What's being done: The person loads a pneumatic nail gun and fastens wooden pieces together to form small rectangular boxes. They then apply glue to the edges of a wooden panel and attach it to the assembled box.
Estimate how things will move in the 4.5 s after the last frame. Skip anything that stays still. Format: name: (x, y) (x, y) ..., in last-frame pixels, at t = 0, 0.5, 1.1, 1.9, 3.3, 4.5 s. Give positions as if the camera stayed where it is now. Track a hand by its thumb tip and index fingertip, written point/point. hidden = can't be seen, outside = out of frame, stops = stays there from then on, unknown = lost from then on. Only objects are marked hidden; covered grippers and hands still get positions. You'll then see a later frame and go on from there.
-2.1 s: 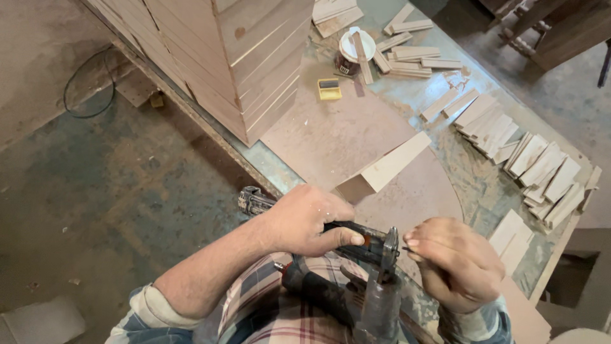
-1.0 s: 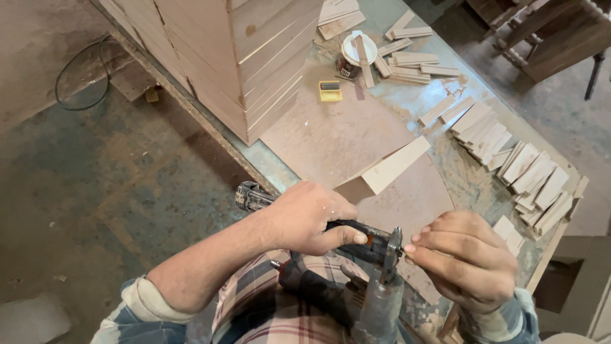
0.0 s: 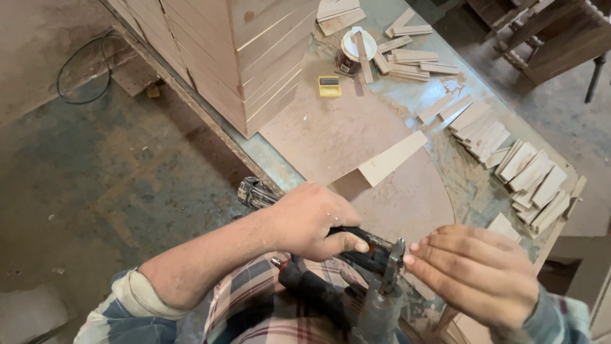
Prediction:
grey pneumatic nail gun: (361, 289) (358, 282) (354, 272) (326, 263) (456, 225) (424, 247)
left hand: (362, 250)/(337, 232) (360, 245)/(343, 230) (349, 227)/(337, 223) (339, 212)/(327, 221) (395, 180)/(402, 193) (411, 202)/(449, 210)
right hand: (424, 270)/(415, 256) (413, 255)/(419, 249) (351, 279)/(350, 271) (344, 294)/(347, 287) (416, 265)/(416, 245) (395, 268)/(399, 259)

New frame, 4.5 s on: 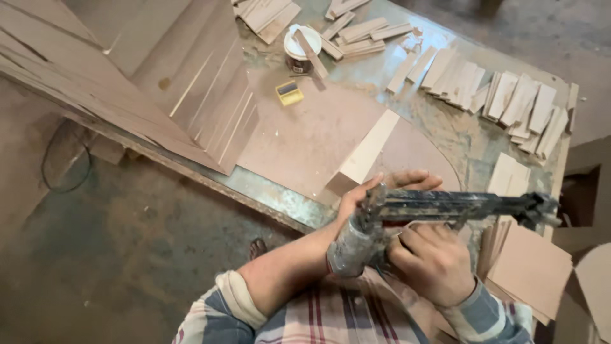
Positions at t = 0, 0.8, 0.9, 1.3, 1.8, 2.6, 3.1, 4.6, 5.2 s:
grey pneumatic nail gun: (411, 218) (495, 217) (490, 212) (476, 204) (459, 201) (453, 198) (459, 198) (444, 192) (454, 199)
orange strip of nails: (341, 218) (341, 218) (341, 218) (426, 170) (415, 165) hidden hidden (410, 250) (414, 240)
left hand: (384, 178)/(424, 173) (416, 201)/(415, 178) (420, 197)/(419, 172) (416, 187)/(413, 170) (406, 181)/(407, 155) (397, 183)/(414, 156) (401, 188)/(415, 166) (394, 226)/(397, 210) (399, 228)/(394, 211)
right hand: (391, 246)/(391, 237) (469, 266)/(465, 238) (474, 262)/(466, 234) (460, 250)/(452, 224) (429, 241)/(438, 211) (429, 241)/(435, 211) (432, 241)/(440, 209) (423, 242)/(433, 210) (424, 257)/(447, 217)

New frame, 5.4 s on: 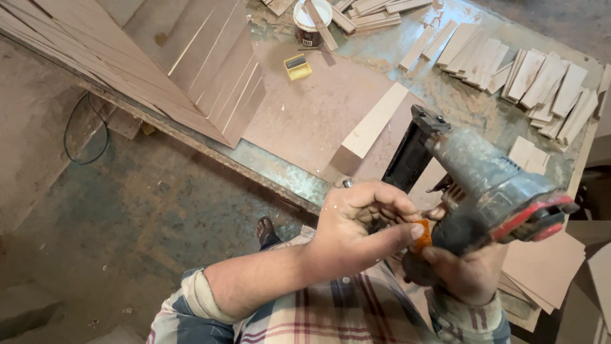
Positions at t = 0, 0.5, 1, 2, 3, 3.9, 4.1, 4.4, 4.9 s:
grey pneumatic nail gun: (468, 191) (466, 178) (456, 175) (453, 178) (488, 176) (457, 178) (463, 177) (472, 171) (467, 189)
orange strip of nails: (422, 235) (433, 221) (427, 220) hidden (434, 138) (418, 125) (441, 120) (441, 120) hidden
left hand: (414, 229)/(408, 216) (415, 223)/(424, 195) (412, 222)/(420, 188) (403, 146)/(403, 120) (416, 155)/(425, 133) (408, 136)/(400, 142) (378, 140)/(381, 153) (316, 163)/(342, 180) (298, 144)/(346, 150)
right hand: (427, 246)/(447, 213) (439, 231)/(445, 194) (429, 226)/(438, 185) (432, 232)/(436, 202) (530, 238)/(493, 212) (492, 221)/(460, 206) (502, 213)/(474, 200) (497, 217)/(472, 200) (466, 249)/(448, 233)

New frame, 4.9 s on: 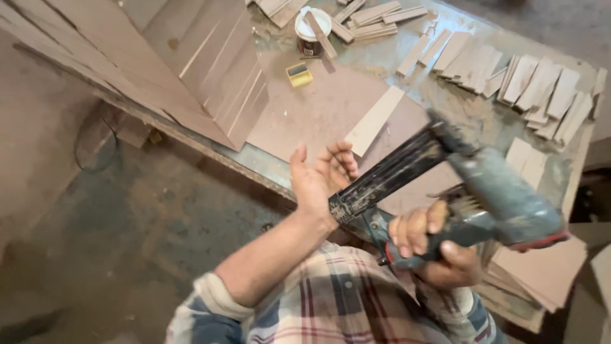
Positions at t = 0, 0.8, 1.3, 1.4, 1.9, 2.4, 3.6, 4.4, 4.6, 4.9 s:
grey pneumatic nail gun: (458, 196) (415, 224) (445, 245) (453, 241) (505, 192) (500, 191) (504, 134) (387, 252) (393, 250) (393, 242)
teal air hose with metal coupler: (374, 232) (374, 232) (360, 191) (371, 187) (443, 174) (467, 192) (440, 199) (377, 277) (386, 273) (394, 251)
small tapered wooden box: (374, 121) (374, 121) (374, 121) (374, 121) (374, 121) (374, 121) (374, 121) (336, 110) (344, 113) (355, 107)
left hand: (299, 155)/(344, 161) (328, 198)/(333, 205) (348, 205)/(335, 196) (352, 206)/(343, 199) (405, 230)/(402, 226) (426, 241)/(430, 233) (338, 222)/(336, 223) (325, 174)/(332, 156) (332, 175)/(340, 162) (342, 176)/(349, 164)
right hand: (459, 253)/(441, 239) (416, 238)/(428, 230) (438, 260)/(447, 250) (448, 257)/(450, 243) (526, 210)/(493, 196) (525, 215)/(486, 203) (489, 133)/(485, 143) (385, 241)/(385, 258) (393, 242)/(389, 259) (394, 235)/(395, 254)

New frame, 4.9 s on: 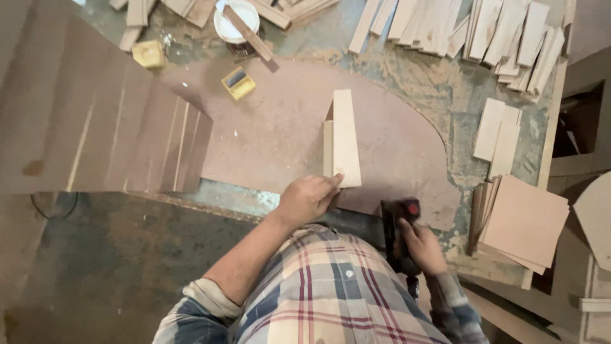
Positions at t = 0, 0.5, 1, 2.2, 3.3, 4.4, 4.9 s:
grey pneumatic nail gun: (401, 229) (416, 223) (406, 226) (406, 226) (426, 207) (407, 187) (407, 187)
teal air hose with metal coupler: (413, 287) (452, 333) (433, 343) (439, 340) hidden hidden hidden
small tapered wooden box: (342, 139) (335, 146) (331, 149) (334, 151) (309, 155) (322, 150) (324, 148)
left hand: (337, 192)/(342, 178) (341, 198)/(343, 193) (342, 202)/(350, 193) (343, 206)/(354, 194) (319, 194)/(296, 158) (318, 205)/(314, 180) (320, 201)/(321, 193)
right hand: (401, 223)/(405, 241) (434, 221)/(420, 256) (416, 225)/(408, 251) (415, 228)/(408, 253) (421, 220)/(442, 204) (343, 200)/(344, 187) (355, 201)/(359, 183)

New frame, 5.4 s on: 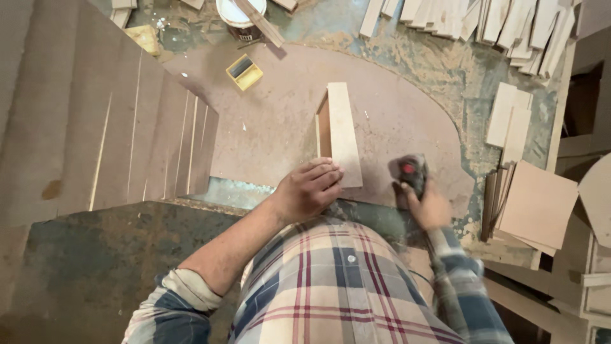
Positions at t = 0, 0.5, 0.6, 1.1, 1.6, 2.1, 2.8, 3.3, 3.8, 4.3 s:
grey pneumatic nail gun: (411, 177) (425, 207) (413, 213) (409, 214) (406, 214) (404, 212) (397, 217) (394, 217) (425, 215) (422, 181)
teal air hose with metal coupler: (420, 277) (471, 332) (460, 337) (449, 340) (446, 342) (445, 340) (441, 341) (441, 342) (463, 342) hidden
small tapered wooden box: (339, 134) (334, 135) (332, 138) (330, 137) (330, 137) (332, 134) (332, 137) (333, 137) (339, 135) (353, 167)
left hand: (333, 193)/(335, 188) (341, 196)/(337, 191) (341, 199)/(338, 192) (340, 191)/(339, 190) (344, 189)/(340, 187) (340, 189)/(352, 176) (338, 188)/(352, 167) (341, 190)/(354, 162) (336, 189)/(353, 168) (327, 164)/(348, 139)
right hand: (410, 190)/(427, 185) (446, 208)/(431, 241) (435, 211)/(423, 245) (426, 214)/(416, 248) (425, 214)/(415, 245) (426, 213)/(413, 247) (414, 218)/(408, 250) (411, 218)/(405, 247) (445, 219)/(435, 243) (387, 190)/(405, 160)

